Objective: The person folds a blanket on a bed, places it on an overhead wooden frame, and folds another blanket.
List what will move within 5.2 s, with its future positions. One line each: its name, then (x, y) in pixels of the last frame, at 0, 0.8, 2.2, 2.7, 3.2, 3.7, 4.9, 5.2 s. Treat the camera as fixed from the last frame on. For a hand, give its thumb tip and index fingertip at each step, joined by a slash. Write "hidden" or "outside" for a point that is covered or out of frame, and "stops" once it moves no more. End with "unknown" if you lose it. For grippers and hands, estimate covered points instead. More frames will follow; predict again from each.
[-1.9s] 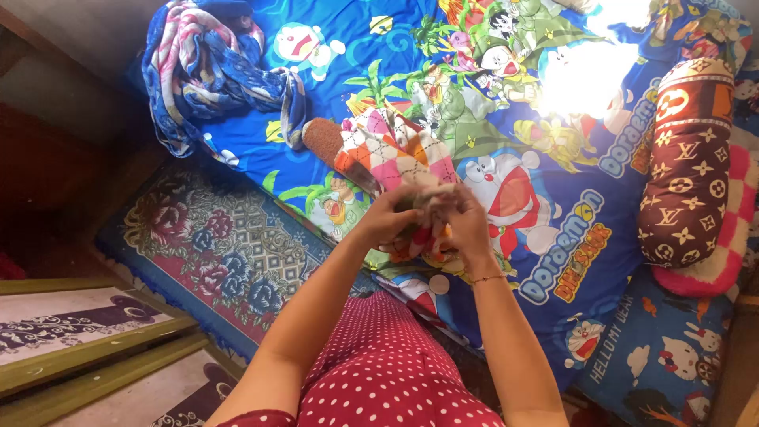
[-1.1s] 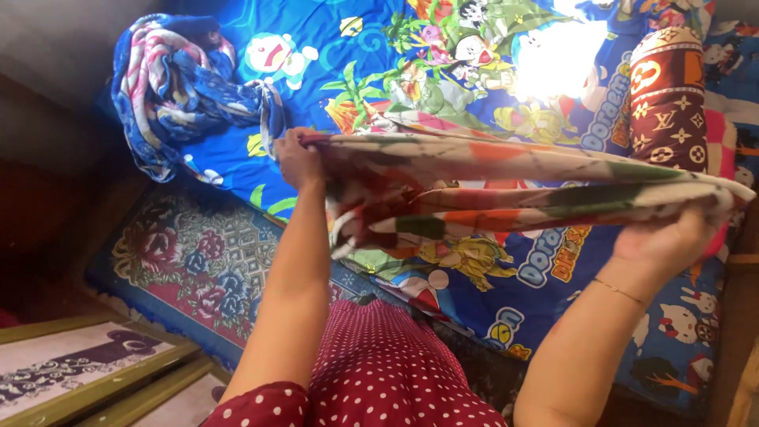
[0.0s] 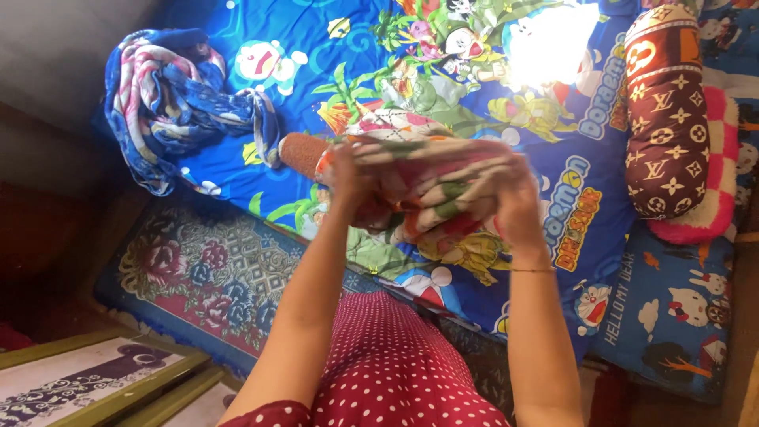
multicolored argyle blanket: (421, 178) (459, 173) (412, 180) (412, 184) (406, 190) (405, 185) (402, 177) (405, 186)
left hand: (381, 167)/(361, 131) (257, 127)/(259, 123) (409, 165)/(413, 149) (395, 162)/(405, 146) (350, 151)/(356, 140) (370, 150)/(369, 129) (381, 152)/(382, 130) (406, 175)/(399, 155)
right hand: (500, 168)/(493, 154) (687, 200)/(694, 191) (420, 203)/(432, 191) (444, 186)/(443, 186) (454, 186)/(468, 185) (454, 208)/(467, 208) (438, 167)/(437, 170) (442, 156)/(445, 164)

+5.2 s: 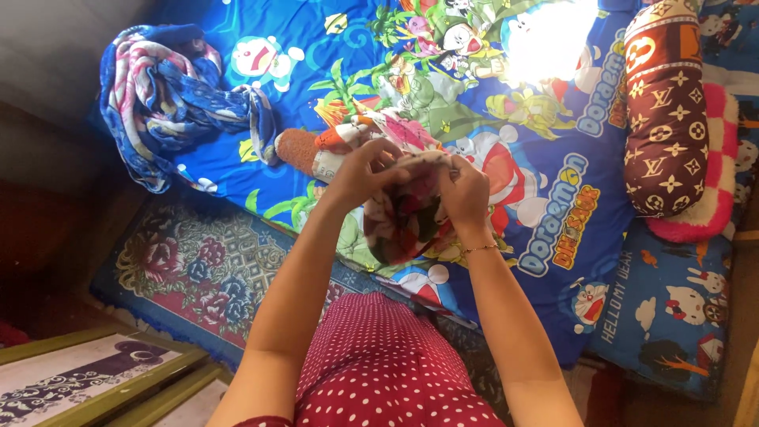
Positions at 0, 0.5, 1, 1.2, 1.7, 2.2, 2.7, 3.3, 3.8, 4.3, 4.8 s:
multicolored argyle blanket: (403, 190) (404, 188) (404, 190) (407, 190) (413, 187) (418, 203) (425, 186) (423, 175) (419, 179) (430, 184) (429, 194)
left hand: (405, 178)/(398, 158) (413, 181)/(415, 166) (407, 171)/(409, 151) (410, 200)/(426, 168) (369, 142)/(366, 122) (322, 207)/(315, 203) (317, 187)/(312, 175) (397, 181)/(401, 149) (400, 166)/(404, 150) (421, 177)/(424, 163) (426, 187)/(429, 163)
right hand: (442, 160)/(444, 168) (438, 164)/(432, 159) (432, 175)/(438, 164) (436, 173)/(439, 163) (473, 167)/(476, 165) (512, 250)/(530, 228) (556, 224)/(555, 215) (407, 186)/(412, 168) (435, 178)/(432, 169) (408, 201)/(414, 178) (433, 198)/(430, 193)

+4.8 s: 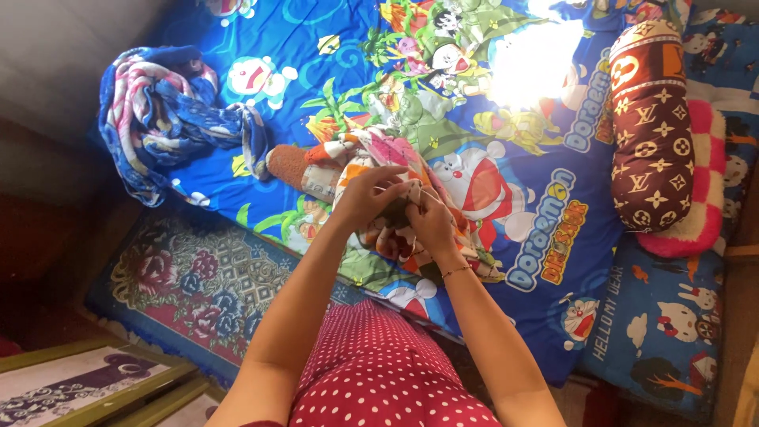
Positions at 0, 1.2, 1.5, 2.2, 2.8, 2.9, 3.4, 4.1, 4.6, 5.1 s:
multicolored argyle blanket: (406, 199) (433, 207) (429, 203) (411, 180) (410, 176) (412, 178) (414, 177) (403, 177) (397, 180) (403, 172)
left hand: (402, 192)/(405, 169) (400, 195)/(400, 188) (438, 204)/(440, 163) (400, 147)/(403, 128) (372, 139)/(381, 129) (373, 141)/(381, 126) (389, 152)/(400, 143) (348, 141)/(354, 127) (330, 125)/(322, 118) (426, 207)/(429, 185)
right hand: (410, 203)/(408, 198) (513, 172)/(511, 169) (464, 172)/(461, 173) (410, 210)/(413, 184) (414, 226)/(421, 215) (406, 236)/(411, 222) (399, 219)/(413, 189) (427, 220)/(433, 200) (452, 206)/(453, 200) (435, 215)/(442, 191)

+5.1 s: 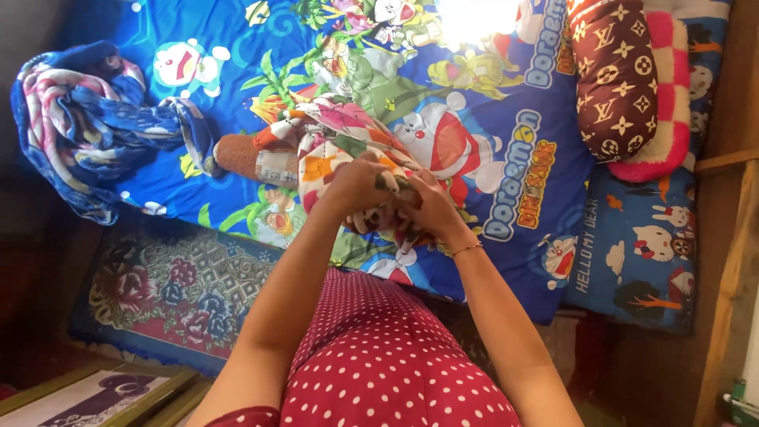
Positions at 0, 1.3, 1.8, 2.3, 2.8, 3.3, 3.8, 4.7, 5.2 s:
multicolored argyle blanket: (356, 164) (354, 175) (354, 178) (353, 172) (351, 175) (372, 178) (369, 179) (386, 188) (348, 174)
left hand: (388, 197)/(389, 171) (355, 202)/(354, 178) (358, 188)/(366, 165) (386, 198)/(377, 166) (377, 187)/(368, 164) (271, 222)/(265, 215) (264, 232)/(255, 230) (282, 280)/(286, 282) (307, 149)/(310, 147)
right hand: (399, 204)/(402, 177) (401, 179)/(399, 166) (396, 182)/(394, 147) (379, 176)/(388, 153) (386, 192)/(382, 172) (528, 168)/(531, 156) (505, 182)/(505, 183) (541, 159)/(532, 154) (317, 137)/(312, 134)

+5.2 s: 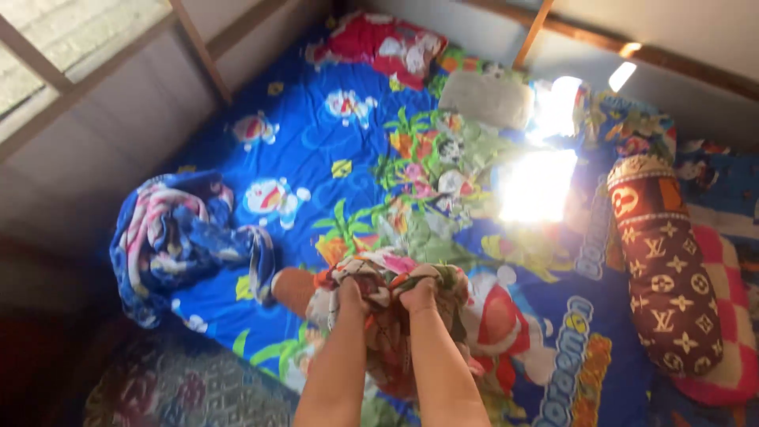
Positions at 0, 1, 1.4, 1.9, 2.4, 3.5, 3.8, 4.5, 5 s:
multicolored argyle blanket: (391, 302) (428, 136) (396, 214) (402, 224) (401, 228) (395, 182) (402, 174) (401, 184) (455, 121)
left hand: (357, 270)/(360, 268) (242, 162)/(254, 153) (285, 273)/(284, 270) (292, 289)/(291, 293) (293, 314)/(284, 313) (422, 264)/(418, 257) (425, 292)/(392, 254) (342, 225)/(346, 217) (306, 64)/(329, 52)
right hand: (376, 266)/(370, 261) (629, 133)/(627, 127) (550, 282)/(542, 269) (563, 301)/(554, 300) (530, 302)/(561, 307) (424, 251)/(424, 255) (433, 234)/(426, 229) (480, 216)/(466, 205) (573, 120)/(615, 68)

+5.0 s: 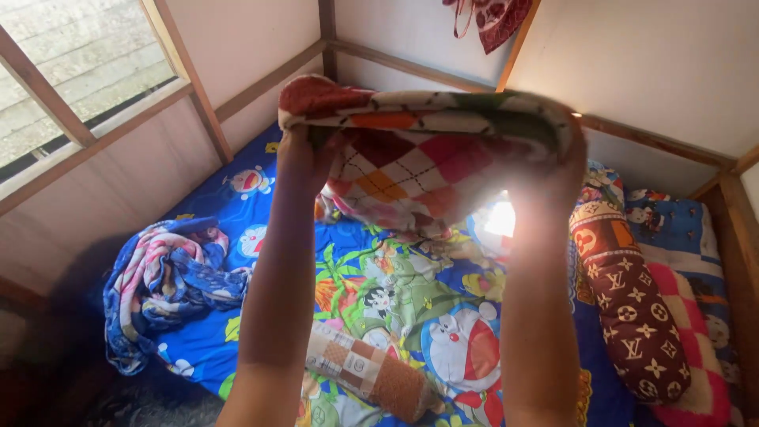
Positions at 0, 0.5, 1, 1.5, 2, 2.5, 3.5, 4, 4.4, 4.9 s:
multicolored argyle blanket: (421, 154) (391, 250) (395, 116) (406, 124) (388, 227) (427, 253) (525, 347) (495, 339) (506, 329) (492, 328)
left hand: (302, 117)/(320, 108) (326, 181)/(341, 181) outside (325, 132)/(331, 123) (388, 286)/(386, 279) (443, 335)/(433, 330) outside outside outside/(543, 409) (528, 370)/(528, 361)
right hand: (502, 145)/(525, 109) (458, 172)/(459, 156) outside (496, 102)/(485, 88) (505, 251)/(507, 247) (560, 287)/(560, 284) outside outside outside (581, 421)/(585, 416)

